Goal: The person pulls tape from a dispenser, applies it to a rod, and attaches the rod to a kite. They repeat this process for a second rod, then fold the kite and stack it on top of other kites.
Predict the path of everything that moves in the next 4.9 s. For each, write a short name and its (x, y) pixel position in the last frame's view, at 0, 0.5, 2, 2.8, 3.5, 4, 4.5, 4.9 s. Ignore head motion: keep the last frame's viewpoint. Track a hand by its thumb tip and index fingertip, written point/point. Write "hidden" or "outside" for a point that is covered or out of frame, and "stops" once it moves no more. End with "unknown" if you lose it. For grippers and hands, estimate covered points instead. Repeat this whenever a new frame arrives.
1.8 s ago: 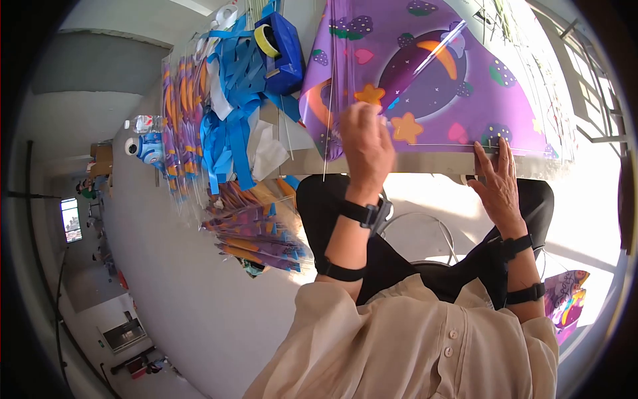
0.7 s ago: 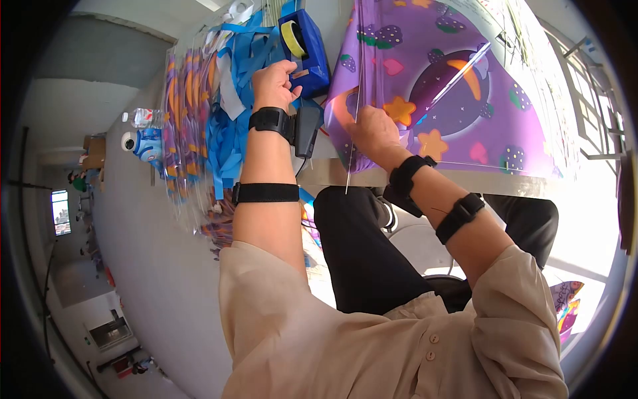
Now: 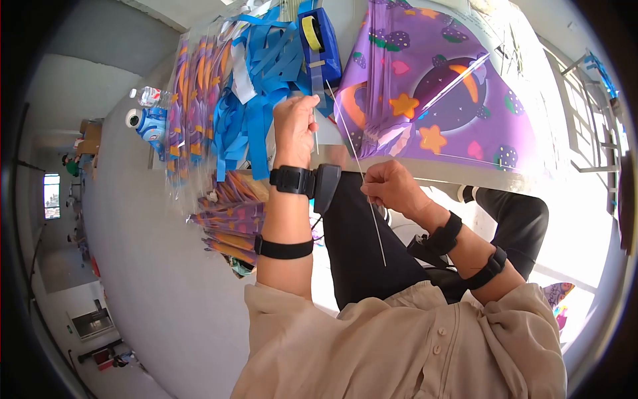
thin white rod: (361, 175) (348, 168) (367, 100) stops
long strip of clear tape: (317, 82) (335, 167) (333, 177) (327, 180) (522, 235) (514, 175) (509, 168) (503, 166)
left hand: (317, 95)/(311, 103) (345, 228)/(345, 233) (341, 267)/(338, 274) (328, 282)/(325, 286) (446, 238)/(443, 237) (450, 166)/(448, 169) (451, 153)/(447, 156) (447, 150)/(445, 153)
right hand: (363, 187)/(371, 194) (349, 176)/(354, 183) (321, 69)/(326, 71) (323, 73)/(329, 71) (575, 230)/(576, 229) (553, 183)/(555, 185) (550, 175)/(549, 177) (545, 176)/(544, 180)

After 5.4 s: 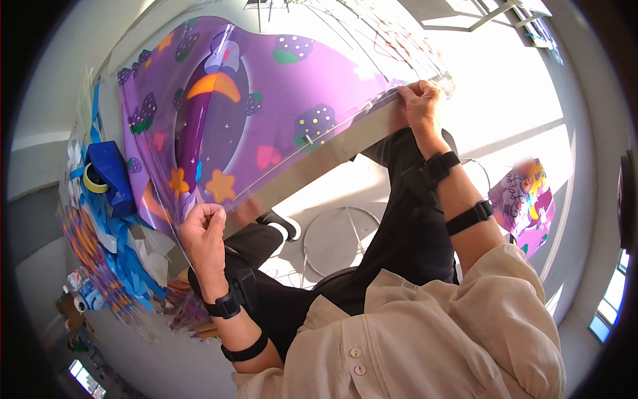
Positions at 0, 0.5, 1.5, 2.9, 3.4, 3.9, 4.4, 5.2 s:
left hand: (220, 209)/(221, 212) (224, 202)/(225, 202) (230, 198)/(227, 202) (230, 198)/(226, 202) (230, 197)/(225, 200) (228, 199)/(214, 204) (203, 223)/(201, 226) (101, 208)/(101, 214)
right hand: (402, 85)/(406, 93) (398, 83)/(403, 90) (400, 83)/(407, 88) (401, 85)/(402, 91) (402, 86)/(407, 90) (401, 85)/(411, 87) (414, 83)/(416, 84) (255, 236)/(256, 233)

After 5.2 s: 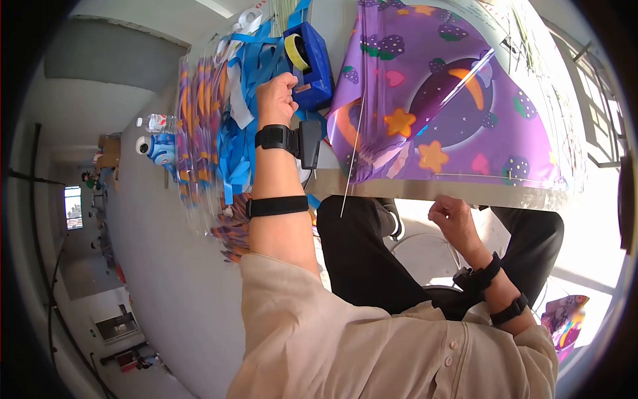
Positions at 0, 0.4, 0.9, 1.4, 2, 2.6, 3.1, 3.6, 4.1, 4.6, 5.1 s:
short piece of clear tape: hidden (303, 98) hidden hidden (499, 183) (516, 179) (503, 177) (501, 176) (498, 177) (501, 179) hidden
short piece of clear tape: hidden hidden hidden (305, 97) (465, 164) (494, 152) (488, 150) (486, 150) (484, 150) (488, 149) (509, 177)
left hand: (296, 77)/(291, 81) (310, 103)/(307, 107) (300, 78)/(288, 75) (305, 101)/(294, 103) (475, 179)/(469, 166) (502, 174)/(490, 151) (494, 171)/(486, 153) (492, 171)/(484, 154) (491, 172)/(484, 155) (491, 172)/(485, 156) (503, 179)/(506, 178)
right hand: (433, 215)/(434, 214) (432, 215)/(433, 215) (433, 214)/(435, 216) (433, 213)/(435, 214) (516, 181)/(507, 180) (535, 177)/(535, 180) (516, 173)/(517, 176) (513, 173)/(516, 175) (515, 170)/(517, 172) (513, 180)/(524, 180) (515, 186)/(524, 179)

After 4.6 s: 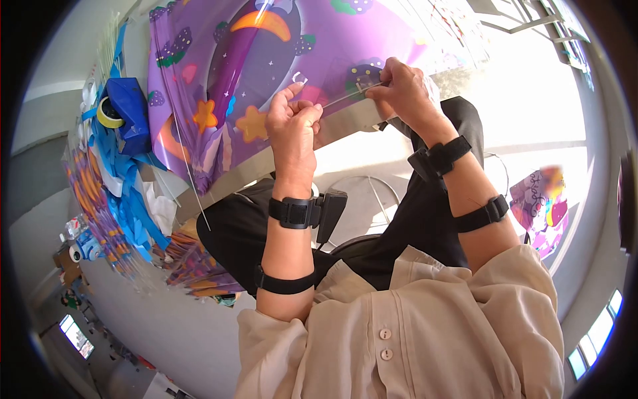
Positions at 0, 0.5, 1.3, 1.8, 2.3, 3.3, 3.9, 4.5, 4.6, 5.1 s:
stack of purple printed kite sheets: (261, 60) (261, 60) (261, 60) (261, 60) (261, 60) (262, 64) (264, 62) (266, 63) (265, 66) (227, 53)
thin rod with small connector: (353, 94) (356, 94) (353, 94) (350, 96) (353, 94) (350, 94) (350, 94) (351, 106) (352, 110) (234, 15)
short piece of clear tape: (300, 79) (352, 92) (353, 95) hidden hidden hidden hidden hidden hidden hidden
left hand: (317, 102)/(304, 88) (341, 98)/(350, 95) (345, 100)/(352, 94) (330, 97)/(323, 73) (340, 121)/(339, 88) (302, 158)/(260, 135) (295, 160)/(258, 137) (288, 161)/(262, 143) (284, 157)/(266, 141) (232, 130)/(230, 132)
right hand: (368, 89)/(386, 82) (376, 94)/(385, 81) (363, 95)/(384, 82) (364, 98)/(383, 83) (367, 95)/(391, 84) (441, 68)/(454, 49) (443, 52)/(452, 51) (475, 56)/(468, 54) (483, 63)/(471, 57) (425, 9)/(415, 16)

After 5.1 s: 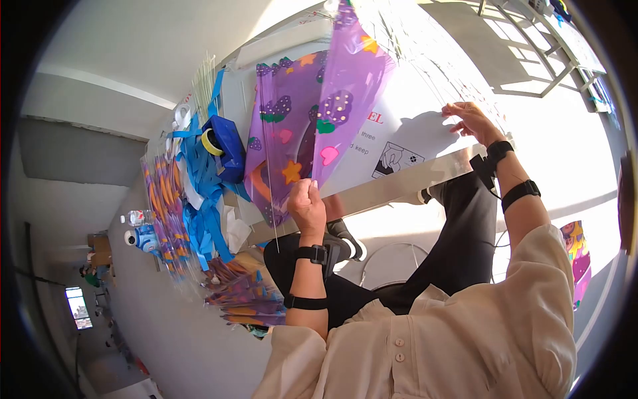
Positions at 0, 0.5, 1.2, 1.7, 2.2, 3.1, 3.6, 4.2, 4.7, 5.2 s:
stack of purple printed kite sheets: (311, 125) (298, 119) (296, 125) (294, 123) (284, 129) (279, 127) (288, 119) (288, 134) (300, 130) (328, 133)
thin white rod: (268, 180) (268, 180) (268, 180) (261, 158) (243, 180) (242, 167) stops
left hand: (315, 183)/(313, 183) (276, 159)/(273, 164) (275, 168)/(263, 170) (277, 160)/(275, 164) (258, 205)/(254, 202) (269, 183)/(260, 179) (283, 161)/(276, 159) (303, 174)/(297, 172) (322, 185)/(316, 179) (261, 142)/(256, 127)
right hand: (448, 101)/(443, 107) (456, 120)/(463, 122) (312, 170)/(315, 157) (306, 168)/(311, 163) (309, 171)/(314, 167) (273, 164)/(266, 161) (302, 154)/(292, 142) (297, 117)/(292, 117) (319, 145)/(328, 148) (340, 154)/(345, 148)

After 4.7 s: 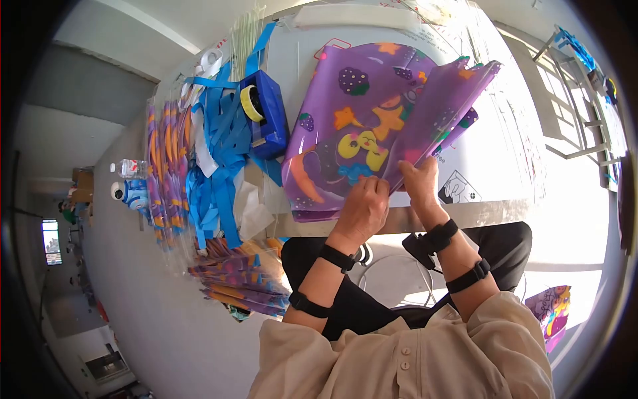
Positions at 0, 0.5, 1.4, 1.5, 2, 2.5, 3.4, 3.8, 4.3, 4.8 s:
stack of purple printed kite sheets: (384, 130) (406, 143) (443, 159) (449, 156) (415, 143) (404, 158) (413, 151) (414, 152) (413, 149) (431, 151)
left hand: (387, 198)/(383, 190) (316, 122)/(315, 101) (412, 237)/(405, 229) (419, 237)/(416, 230) (437, 225)/(440, 223) (437, 230)/(443, 228) (340, 213)/(341, 214) (312, 226)/(311, 229) (311, 232)/(304, 226) (346, 248)/(337, 228)
right hand: (397, 153)/(401, 158) (425, 175)/(430, 170) (536, 106)/(533, 90) (533, 97)/(528, 79) (467, 109)/(470, 98) (438, 142)/(446, 114) (482, 116)/(481, 110) (485, 116)/(484, 109) (488, 117)/(490, 111) (538, 215)/(539, 212)

